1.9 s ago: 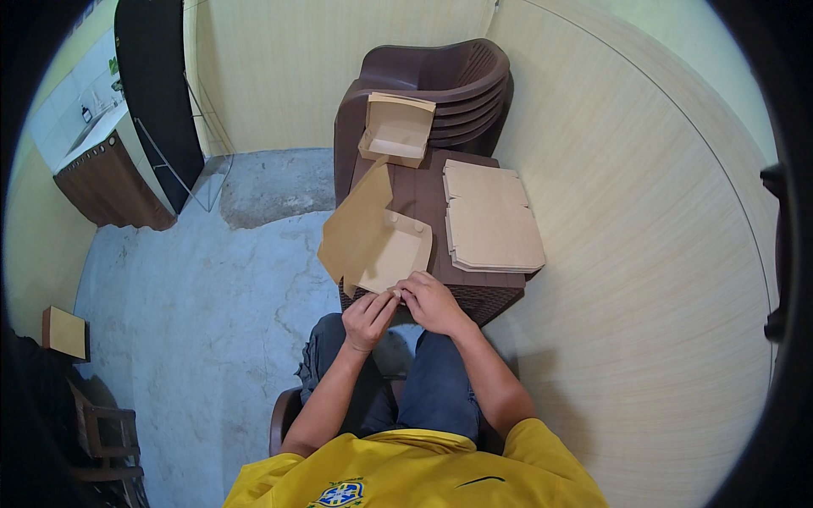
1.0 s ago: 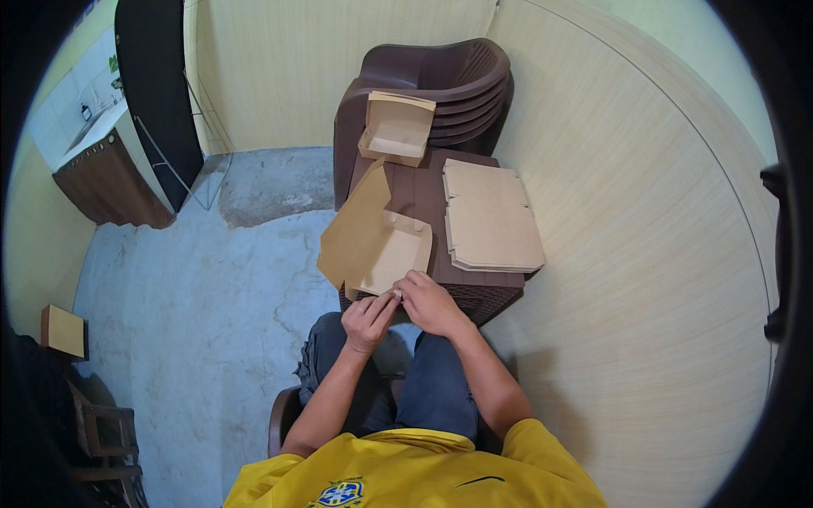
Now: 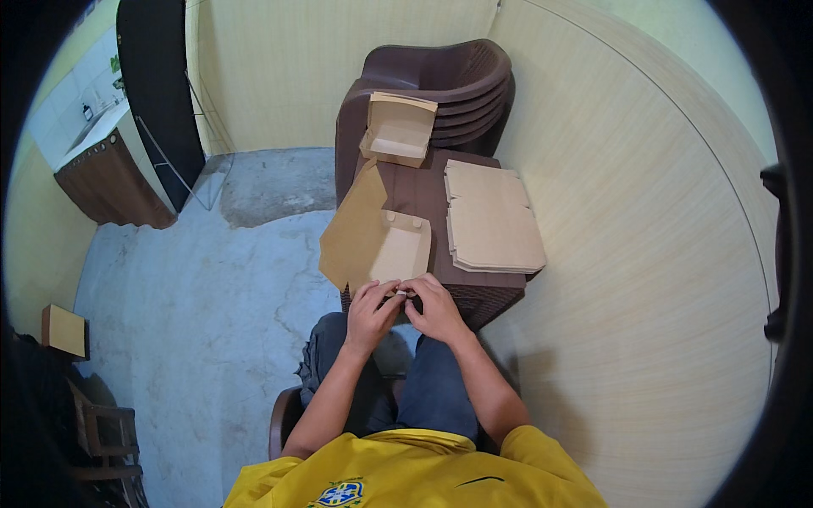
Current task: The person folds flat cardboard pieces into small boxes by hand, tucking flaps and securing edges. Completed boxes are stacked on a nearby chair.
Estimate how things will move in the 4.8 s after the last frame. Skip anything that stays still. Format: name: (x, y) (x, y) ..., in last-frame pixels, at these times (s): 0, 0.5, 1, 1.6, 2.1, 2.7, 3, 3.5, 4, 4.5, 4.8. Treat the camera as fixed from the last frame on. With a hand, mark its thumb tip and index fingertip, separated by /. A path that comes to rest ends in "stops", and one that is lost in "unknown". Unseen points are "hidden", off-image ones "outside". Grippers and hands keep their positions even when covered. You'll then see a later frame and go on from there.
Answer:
left hand: (399, 304)/(401, 294) (400, 301)/(395, 286) (394, 301)/(397, 290) (399, 300)/(398, 291) (402, 302)/(401, 296) (401, 301)/(400, 293) (405, 299)/(402, 293) (404, 299)/(401, 292) (406, 292)/(402, 287) (383, 299)/(378, 286) (373, 298)/(371, 272)
right hand: (406, 304)/(403, 288) (408, 302)/(408, 290) (407, 300)/(411, 291) (409, 299)/(411, 290) (408, 290)/(403, 274) (407, 284)/(406, 270) (410, 286)/(410, 270) (407, 284)/(410, 272) (411, 288)/(412, 278) (414, 282)/(417, 275) (421, 277)/(422, 265)

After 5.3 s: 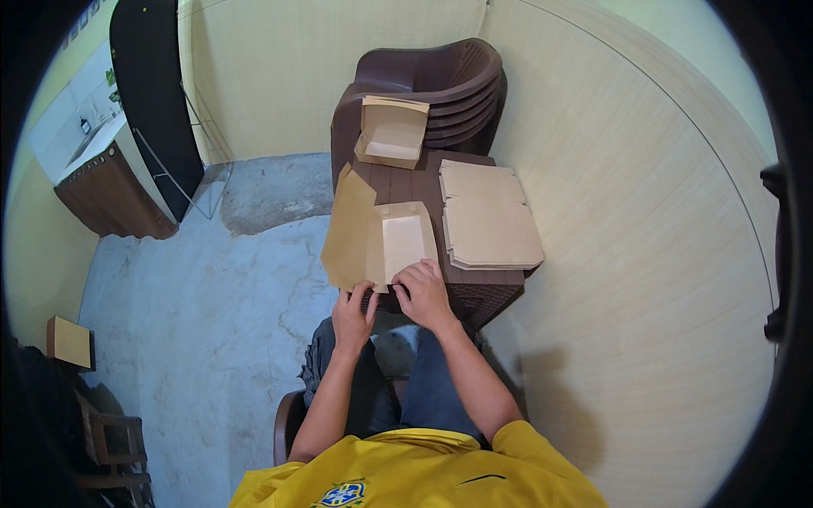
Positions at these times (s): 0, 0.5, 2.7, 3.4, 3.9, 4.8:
brown cardboard box with lid: (377, 236) (375, 235) (413, 240) (410, 236) stops
left hand: (374, 295)/(369, 285) (371, 284)/(367, 280) (375, 282)/(362, 273) (368, 277)/(360, 272) (372, 274)/(365, 267) (374, 274)/(368, 263)
right hand: (397, 288)/(397, 283) (400, 289)/(398, 284) (381, 273)/(378, 271) (386, 268)/(376, 263) (381, 273)/(381, 265) (387, 271)/(379, 262)

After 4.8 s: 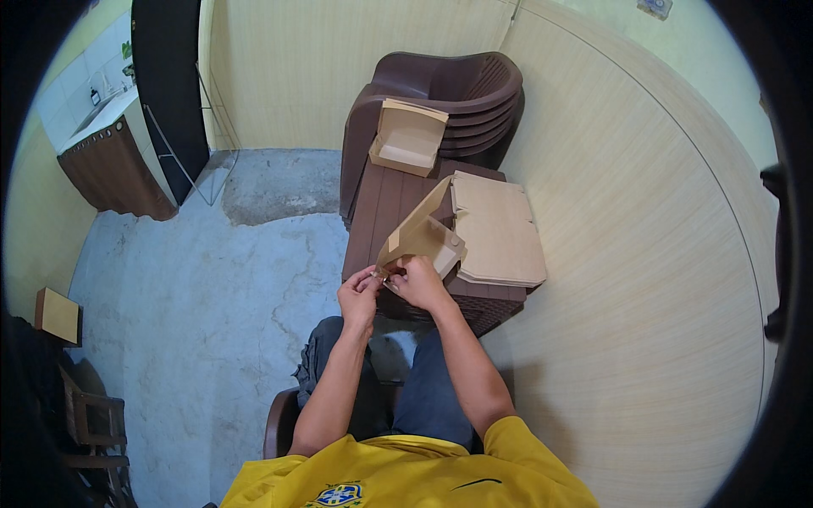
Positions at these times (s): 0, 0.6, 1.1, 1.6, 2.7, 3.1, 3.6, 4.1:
brown cardboard box with lid: (422, 239) (421, 239) (420, 239) (417, 244) (389, 254) (411, 269) (411, 289) (412, 303)
left hand: (379, 278)/(374, 267) (377, 278)/(372, 269) (378, 278)/(370, 271) (379, 275)/(368, 269) (342, 261)/(350, 269) (364, 267)/(359, 253) (368, 272)/(365, 266) (370, 271)/(366, 283)
right hand: (393, 277)/(386, 267) (391, 278)/(386, 271) (392, 278)/(386, 273) (389, 273)/(382, 271) (433, 253)/(441, 248) (447, 257)/(447, 256) (445, 265)/(446, 266) (452, 266)/(449, 274)

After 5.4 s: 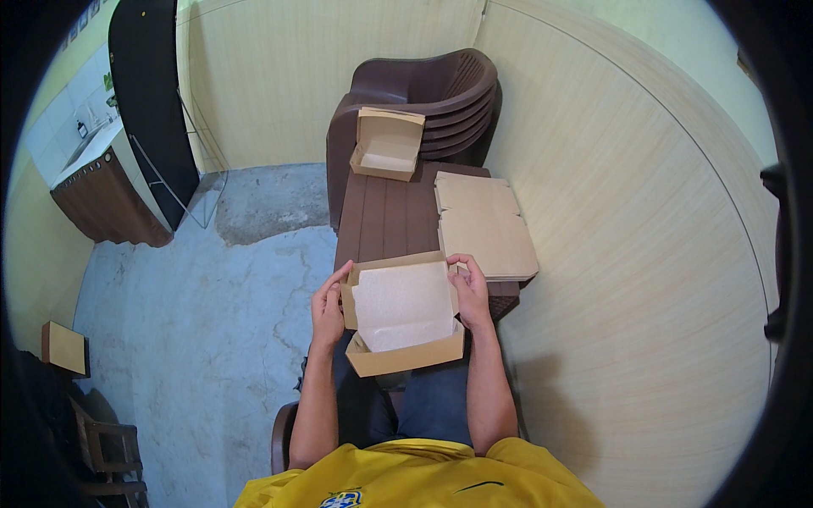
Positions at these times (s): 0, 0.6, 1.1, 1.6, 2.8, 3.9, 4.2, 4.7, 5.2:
brown cardboard box with lid: (403, 314) (402, 318) (400, 314) (396, 313) (367, 310) (375, 264) stops
left hand: (345, 286)/(349, 269) (351, 289)/(345, 265) (356, 298)/(348, 266) (391, 283)/(383, 266) (404, 292)/(402, 274) (413, 275)/(405, 259) (412, 276)/(406, 259) (411, 277)/(405, 262) (415, 277)/(412, 263)
right hand: (445, 272)/(446, 261) (443, 267)/(445, 262) (430, 274)/(439, 265) (419, 276)/(422, 270) (425, 280)/(418, 272) (429, 269)/(440, 266) (429, 269)/(440, 271) (431, 269)/(440, 275) (432, 270)/(442, 278)

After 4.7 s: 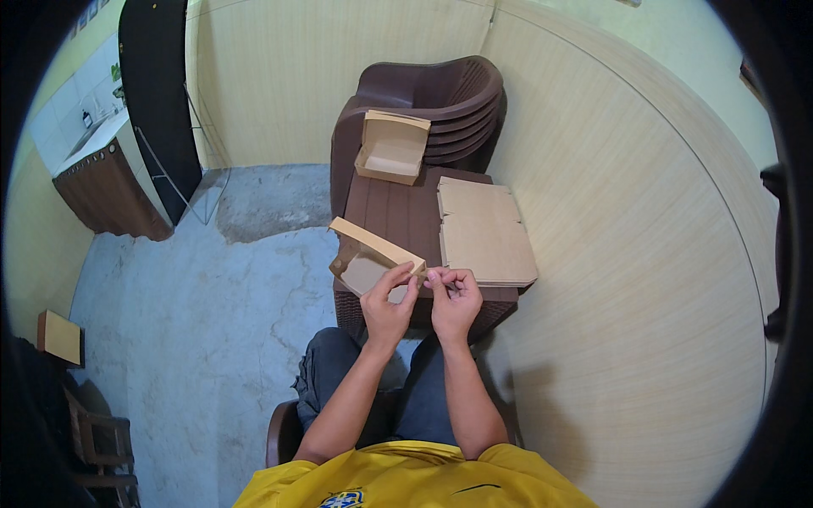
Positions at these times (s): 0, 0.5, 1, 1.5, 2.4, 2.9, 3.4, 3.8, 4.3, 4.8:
brown cardboard box with lid: (375, 264) (375, 263) (376, 264) (375, 267) (370, 271) (372, 265) (382, 247) (375, 252) stops
right hand: (433, 272)/(442, 278) (434, 273)/(443, 280) (432, 275)/(442, 284) (429, 277)/(439, 287) (426, 281)/(440, 294) (426, 282)/(435, 286) (426, 281)/(432, 277) (418, 279)/(424, 273) (417, 279)/(427, 269) (416, 281)/(420, 261)

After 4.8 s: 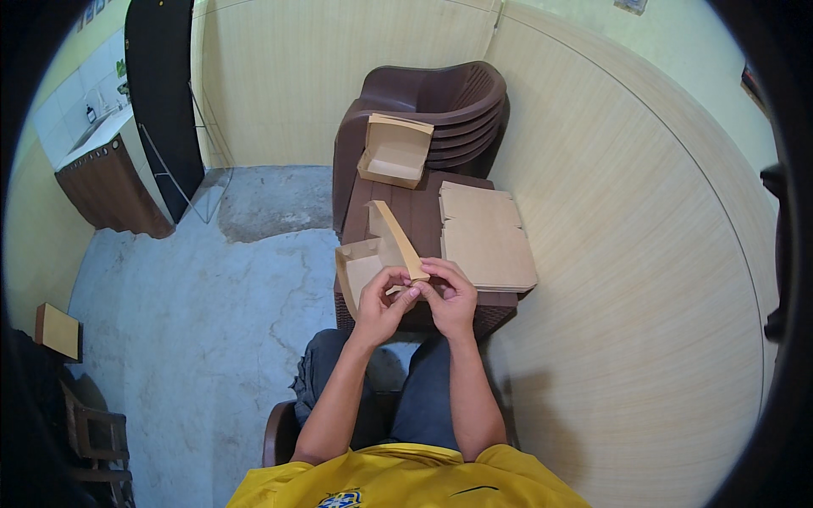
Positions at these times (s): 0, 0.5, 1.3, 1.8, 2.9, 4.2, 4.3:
brown cardboard box with lid: (379, 257) (370, 261) (367, 262) (367, 260) (401, 288) (407, 275) (403, 272)
left hand: (417, 290)/(411, 276) (413, 286)/(408, 276) (413, 284)/(406, 276) (409, 283)/(406, 277) (388, 272)/(383, 257) (388, 294)/(388, 278) (387, 293)/(387, 280)
right hand: (416, 284)/(421, 264) (422, 277)/(421, 264) (422, 277)/(422, 268) (421, 278)/(422, 270) (443, 273)/(441, 248) (411, 307)/(407, 282) (412, 305)/(409, 281)

